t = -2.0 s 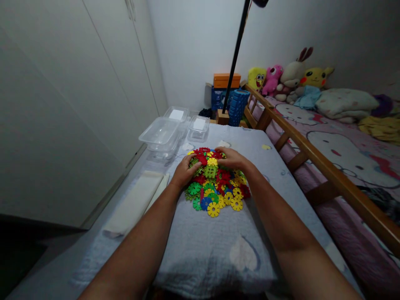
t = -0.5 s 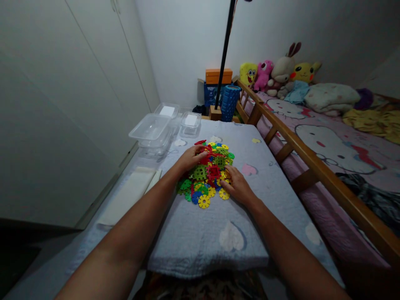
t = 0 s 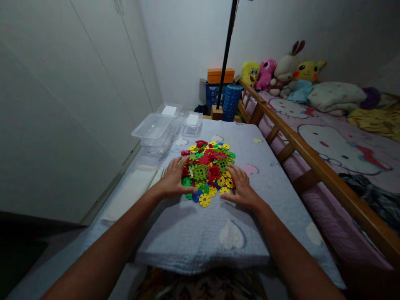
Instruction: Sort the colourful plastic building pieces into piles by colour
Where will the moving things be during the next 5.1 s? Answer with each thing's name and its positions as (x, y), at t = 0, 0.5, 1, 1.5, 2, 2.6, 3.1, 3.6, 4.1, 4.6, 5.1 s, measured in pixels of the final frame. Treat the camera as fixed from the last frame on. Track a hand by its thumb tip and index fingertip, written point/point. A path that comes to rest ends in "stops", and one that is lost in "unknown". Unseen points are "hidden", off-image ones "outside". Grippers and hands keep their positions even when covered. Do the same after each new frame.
left hand: (196, 190)/(191, 158) (207, 195)/(198, 162) (206, 172)/(200, 156) (196, 170)/(190, 157) (197, 173)/(193, 158) (197, 173)/(192, 158) (199, 176)/(193, 159) (200, 177)/(194, 160) (201, 196)/(192, 164) (204, 201)/(193, 166) (210, 183)/(199, 157)
right hand: (220, 195)/(224, 168) (221, 186)/(223, 166) (227, 179)/(229, 164) (233, 186)/(236, 174) (229, 184)/(227, 177) (231, 175)/(230, 168) (218, 173)/(221, 156) (216, 170)/(212, 156) (218, 160)/(216, 152) (211, 157)/(209, 148) (219, 169)/(217, 165)

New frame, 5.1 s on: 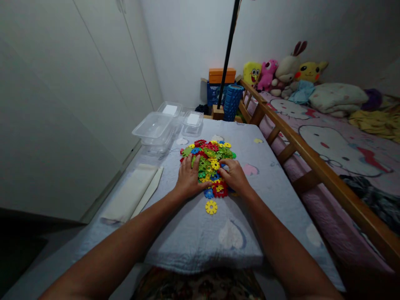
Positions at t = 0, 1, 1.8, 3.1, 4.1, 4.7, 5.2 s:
yellow snowflake disc: (211, 208) (256, 179) hidden (269, 188) stops
yellow snowflake disc: hidden (236, 191) (236, 191) (236, 191) (236, 189) (236, 188) (242, 180)
left hand: (210, 183)/(199, 156) (219, 194)/(219, 174) (229, 194)/(232, 193) (187, 159)/(185, 155) (190, 161)/(187, 155) stops
right hand: (219, 169)/(217, 164) (256, 177)/(254, 176) (260, 184)/(255, 180) (267, 182)/(265, 183) (230, 192)/(229, 184) (229, 192)/(232, 184) (241, 182)/(239, 180)

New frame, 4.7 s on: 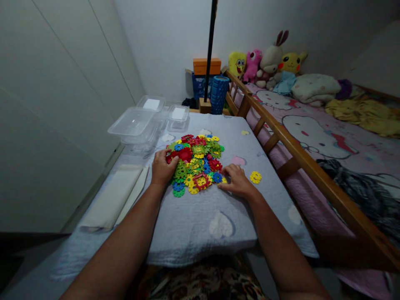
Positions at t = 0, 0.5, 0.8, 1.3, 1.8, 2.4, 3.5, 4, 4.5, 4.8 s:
yellow snowflake disc: (224, 181) (230, 172) (251, 168) (255, 175) stops
blue snowflake disc: (217, 178) (217, 178) (217, 178) (217, 178) (221, 178) (232, 163) (246, 154) stops
small red connector: hidden hidden hidden hidden hidden hidden (211, 159) (214, 162) (220, 149) (217, 138)
left hand: (177, 158)/(173, 152) (177, 157)/(173, 152) (177, 157)/(173, 152) (176, 157)/(172, 152) (175, 156)/(172, 151) (175, 156)/(172, 152) (175, 157)/(172, 152) (174, 156)/(171, 152) (174, 146)/(171, 142) (174, 145)/(171, 141)
right hand: (219, 185)/(221, 176) (230, 174)/(227, 173) (251, 166)/(251, 165) (256, 171)/(255, 169) (217, 182)/(216, 175) (233, 161)/(232, 159) (243, 154)/(241, 154) (214, 166)/(213, 165) (221, 150)/(220, 147) (217, 139)/(218, 138)

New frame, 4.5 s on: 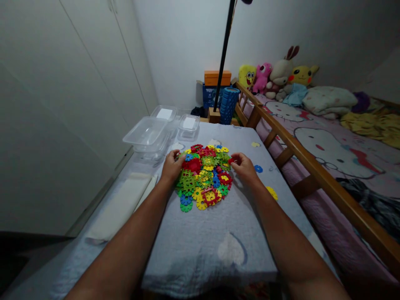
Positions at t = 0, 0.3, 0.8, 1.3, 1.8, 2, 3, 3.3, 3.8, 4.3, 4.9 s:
small red connector: (230, 161) (227, 150) (221, 135) (217, 136) stops
yellow snowflake disc: hidden hidden (226, 150) (226, 150) (225, 148) (227, 148) (269, 191) (267, 194) stops
green square piece: hidden hidden hidden hidden hidden hidden (230, 160) (230, 160) (229, 159) (237, 148) (244, 139)
right hand: (231, 163)/(230, 159) (227, 151)/(228, 150) (222, 137)/(221, 136) (221, 139)/(217, 136) (226, 153)/(226, 151) (229, 148)/(227, 147) (271, 191)/(271, 190) (256, 176)/(254, 174) (228, 162)/(226, 155) unknown

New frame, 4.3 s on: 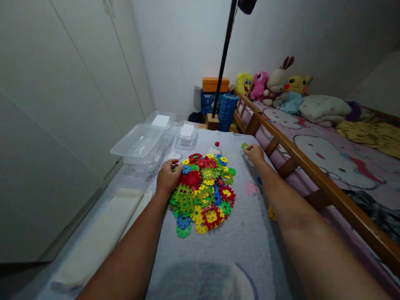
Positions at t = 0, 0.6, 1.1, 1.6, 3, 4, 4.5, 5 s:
green square piece: (238, 158) (245, 148) stops
yellow snowflake disc: hidden hidden hidden hidden (238, 163) (268, 203) stops
green square frame: hidden hidden hidden hidden hidden (228, 176) (228, 174) (238, 157)

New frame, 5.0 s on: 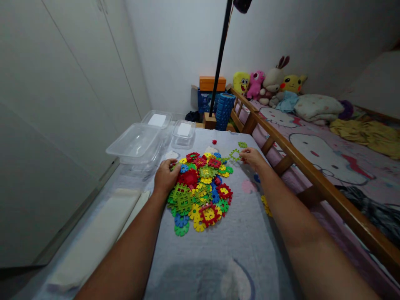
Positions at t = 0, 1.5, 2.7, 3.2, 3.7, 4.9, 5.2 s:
green square frame: (236, 156) (244, 146) stops
green plastic piece: hidden (227, 163) (250, 153) hidden hidden (248, 147) (248, 147)
red square frame: hidden hidden (224, 160) (224, 160) (224, 160) (221, 141) (222, 141)
right hand: (238, 155)/(241, 153) (231, 165)/(225, 163) (248, 153)/(249, 151) unknown

